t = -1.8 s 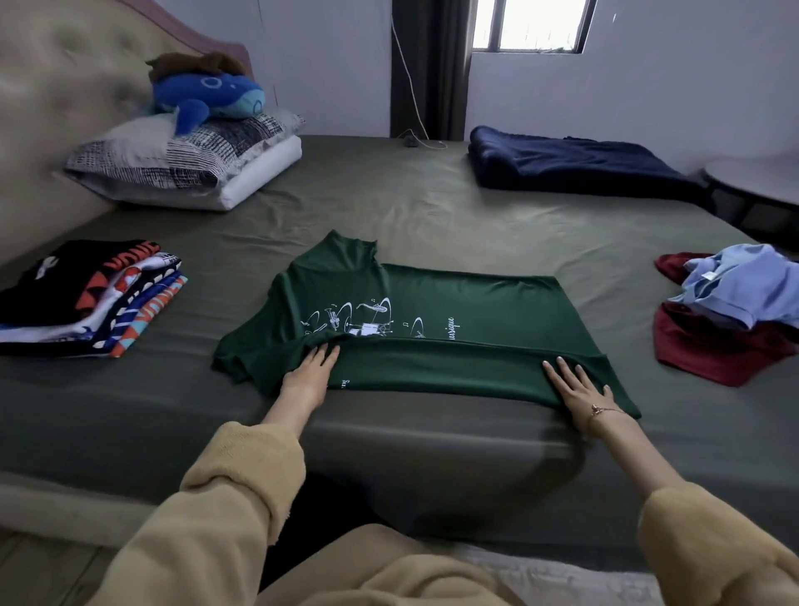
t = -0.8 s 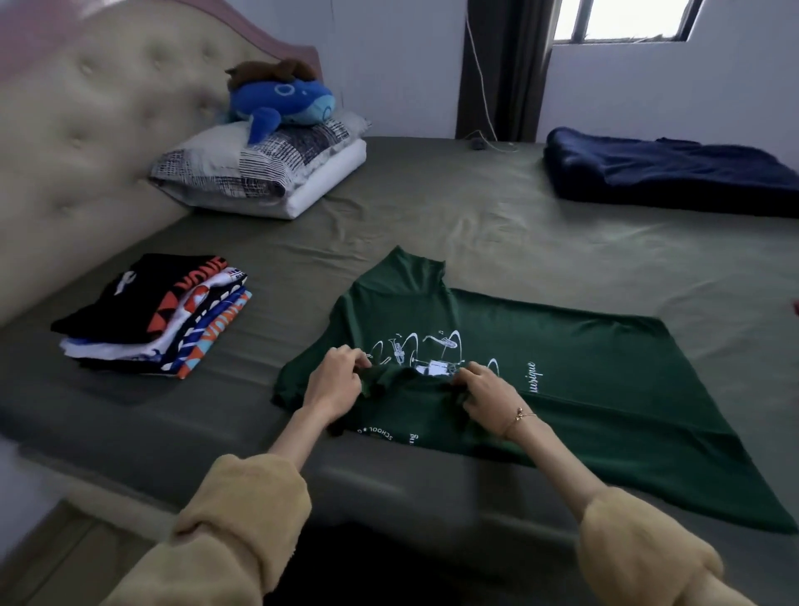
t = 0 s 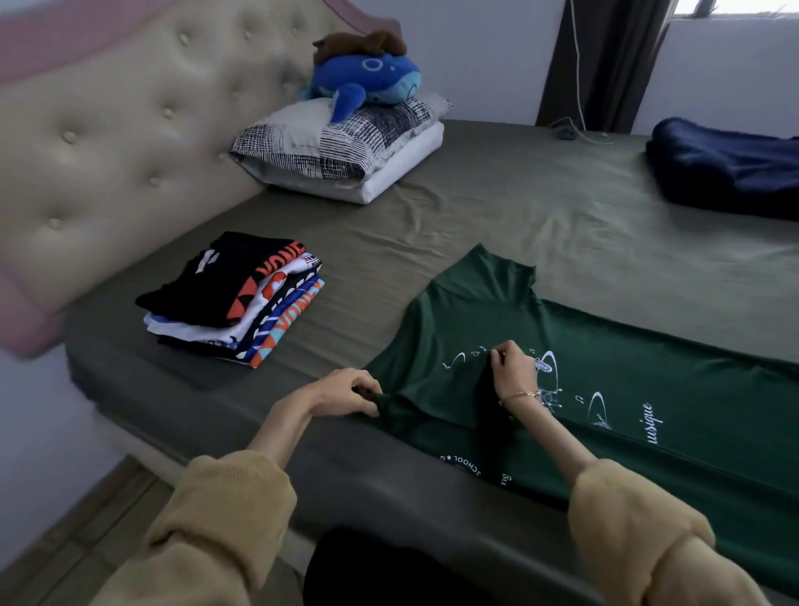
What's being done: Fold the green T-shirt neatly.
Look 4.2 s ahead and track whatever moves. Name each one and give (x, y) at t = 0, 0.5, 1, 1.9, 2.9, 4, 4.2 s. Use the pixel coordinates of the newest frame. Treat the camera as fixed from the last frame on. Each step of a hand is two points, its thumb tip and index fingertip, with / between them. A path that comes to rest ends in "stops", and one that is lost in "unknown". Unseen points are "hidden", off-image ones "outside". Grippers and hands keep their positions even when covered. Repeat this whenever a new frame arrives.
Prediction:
green T-shirt: (593, 419) (586, 407) (589, 397) (582, 406) (596, 418) (606, 418) (606, 418)
left hand: (379, 415)/(384, 406) (382, 385)/(377, 393) (376, 390)/(361, 399) (372, 391)/(362, 404) (412, 368)/(401, 335) (668, 474)/(667, 424) (689, 498)/(684, 444)
right hand: (496, 350)/(495, 355) (442, 421)/(444, 390) (443, 340)/(467, 313) (425, 368)/(419, 355) (457, 426)/(449, 373) outside outside/(763, 485)

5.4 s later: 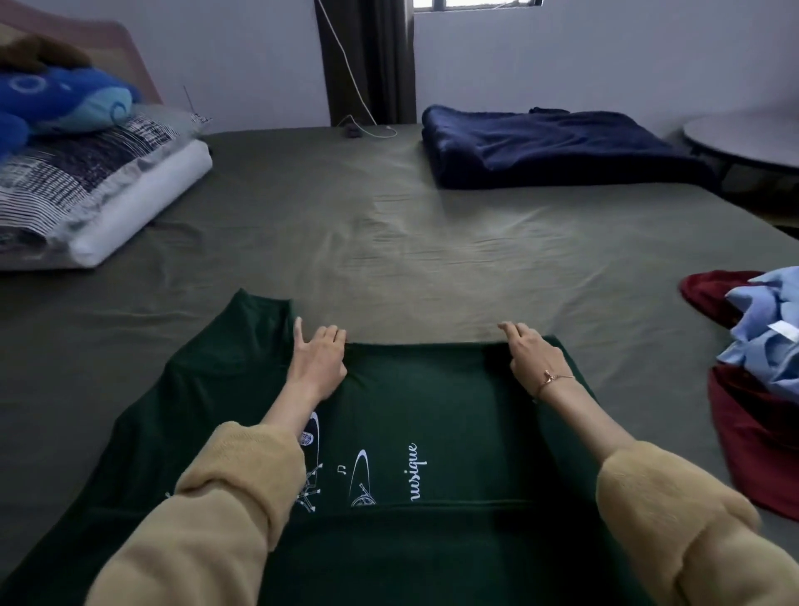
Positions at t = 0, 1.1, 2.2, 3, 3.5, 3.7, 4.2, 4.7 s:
green T-shirt: (375, 469) (353, 527) (355, 550) (349, 552) (294, 544) (279, 568) (296, 555) (286, 561)
left hand: (338, 354)/(342, 331) (261, 478)/(273, 455) (285, 495)/(278, 480) (241, 470)/(270, 466) (75, 542)/(95, 540) (57, 515)/(100, 533) (86, 530)/(107, 525) (78, 540)/(51, 541)
right hand: (524, 351)/(504, 322) (608, 460)/(592, 459) (563, 474)/(561, 458) (352, 443)/(356, 430) (220, 424)/(253, 403) (177, 481)/(172, 453) (177, 596)/(154, 589) (101, 532)/(122, 526)

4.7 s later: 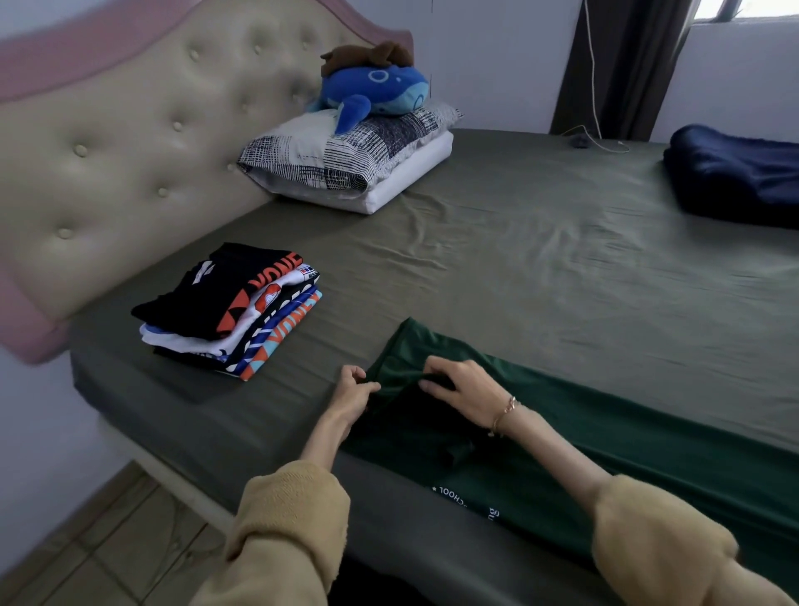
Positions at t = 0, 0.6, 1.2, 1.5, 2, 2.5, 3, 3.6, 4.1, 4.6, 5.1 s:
green T-shirt: (587, 450) (537, 447) (559, 466) (592, 468) (614, 494) (614, 494) (611, 486) (498, 438) (483, 413) (463, 423) (484, 441)
left hand: (375, 386)/(366, 379) (383, 375)/(382, 383) (376, 360)/(367, 359) (447, 391)/(442, 361) (503, 406)/(493, 369) (688, 487)/(690, 442) (691, 482)/(697, 445) (431, 387)/(442, 380) (384, 345)/(400, 365) (389, 365)/(384, 346) (491, 412)/(483, 380)
right hand: (419, 382)/(429, 385) (456, 380)/(472, 355) (492, 376)/(514, 360) (452, 415)/(460, 376) (589, 436)/(604, 401) outside outside (526, 396)/(531, 379) (394, 353)/(420, 352) (471, 380)/(472, 365) (577, 418)/(607, 430)

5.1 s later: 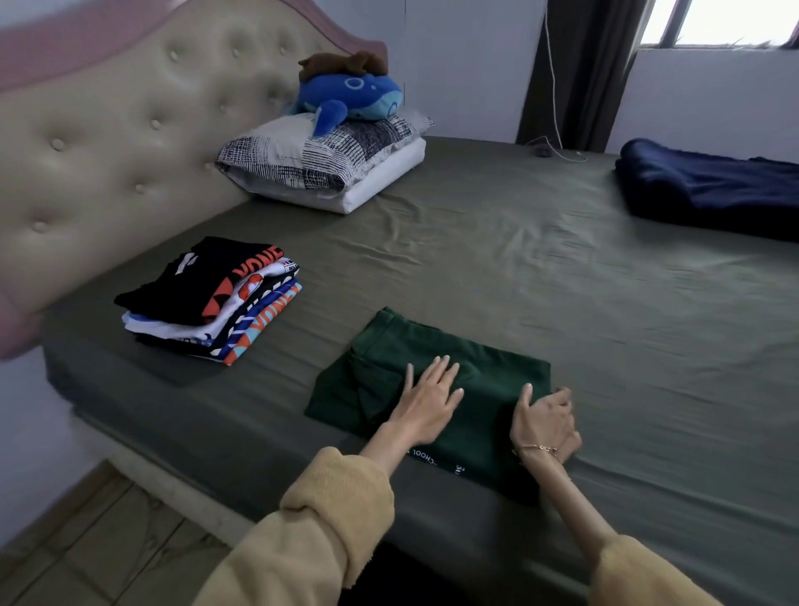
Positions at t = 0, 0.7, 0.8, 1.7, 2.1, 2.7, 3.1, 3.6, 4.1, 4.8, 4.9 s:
green T-shirt: (452, 406) (511, 428) (553, 441) (626, 468) (567, 456) (568, 443) (611, 373) (612, 427) (612, 451) (498, 391) (451, 373)
left hand: (459, 385)/(452, 358) (453, 397)/(458, 357) (487, 410)/(503, 367) (571, 411)/(576, 394) (511, 373)/(529, 400) (542, 392)/(508, 387) (561, 326)/(554, 311) (519, 432)/(542, 417) (580, 420)/(540, 431) (454, 359)/(471, 358) (406, 342)/(426, 342)
right hand: (533, 388)/(559, 398) (617, 411)/(627, 425) (658, 426)/(669, 444) (644, 398)/(658, 409) (529, 398)/(534, 388) (588, 403)/(606, 412) (636, 342)/(642, 323) (653, 485)/(627, 457) (632, 434)/(636, 446) (534, 370)/(509, 365) (488, 351)/(463, 345)

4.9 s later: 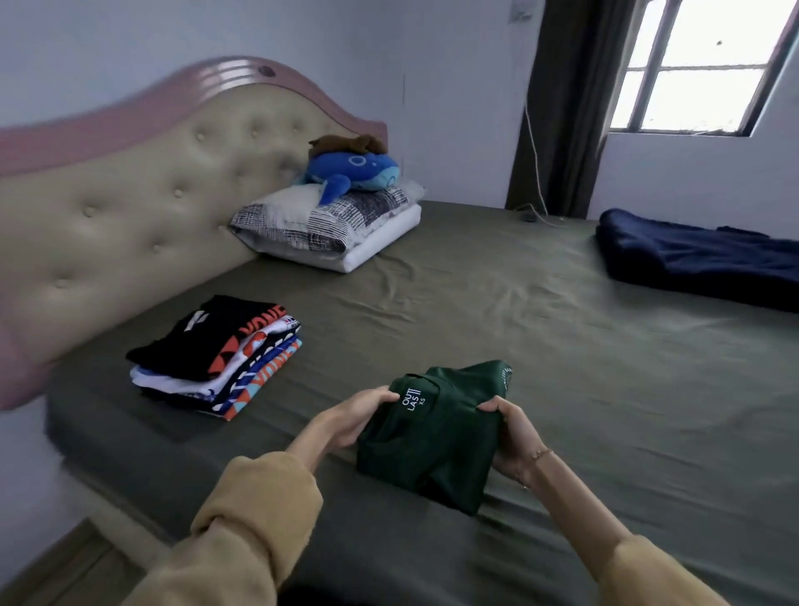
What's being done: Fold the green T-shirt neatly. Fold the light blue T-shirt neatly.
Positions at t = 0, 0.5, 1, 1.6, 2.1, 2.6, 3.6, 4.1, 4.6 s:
green T-shirt: (437, 431) (218, 312) (180, 304) (196, 313) (228, 341) stops
light blue T-shirt: outside outside outside outside outside outside outside outside (761, 485)
left hand: (397, 400)/(415, 399) (227, 301)/(238, 301) (168, 291)/(168, 292) (217, 306)/(210, 297) (304, 316)/(303, 303) (615, 378)/(606, 362) outside (755, 418)/(769, 431) (524, 356)/(522, 366)
right hand: (472, 410)/(449, 403) (296, 309)/(276, 306) (231, 303)/(230, 299) (241, 304)/(250, 296) (325, 317)/(335, 291) (697, 423)/(712, 387) outside outside (694, 494)/(718, 505)

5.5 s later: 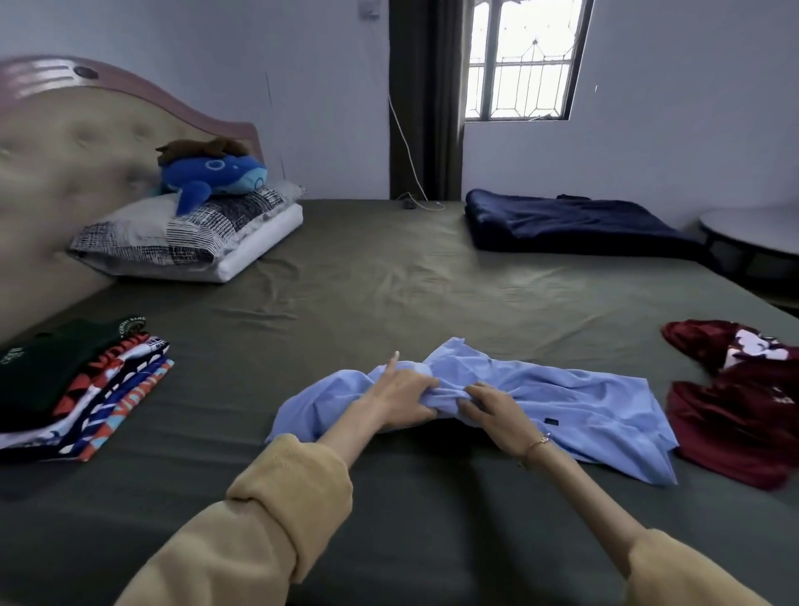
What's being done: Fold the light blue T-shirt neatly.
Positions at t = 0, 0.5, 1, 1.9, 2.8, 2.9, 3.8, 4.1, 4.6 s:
light blue T-shirt: (481, 400) (442, 378) (423, 392) (427, 416) (437, 421) (437, 421) (442, 441) (443, 454) (440, 452)
left hand: (437, 400)/(431, 392) (362, 310)/(346, 324) (326, 371)/(307, 376) (307, 458)/(307, 443) (316, 453)/(316, 419) (322, 453)/(320, 417) (313, 476)/(312, 449) (293, 470)/(296, 446) (287, 478)/(292, 456)
right hand: (456, 398)/(469, 414) (502, 380)/(505, 383) (485, 383)/(493, 384) (533, 419)/(515, 420) (556, 446)/(567, 447) (552, 433)/(570, 443) (541, 463)/(548, 459) (564, 480)/(563, 476) (550, 438)/(558, 451)

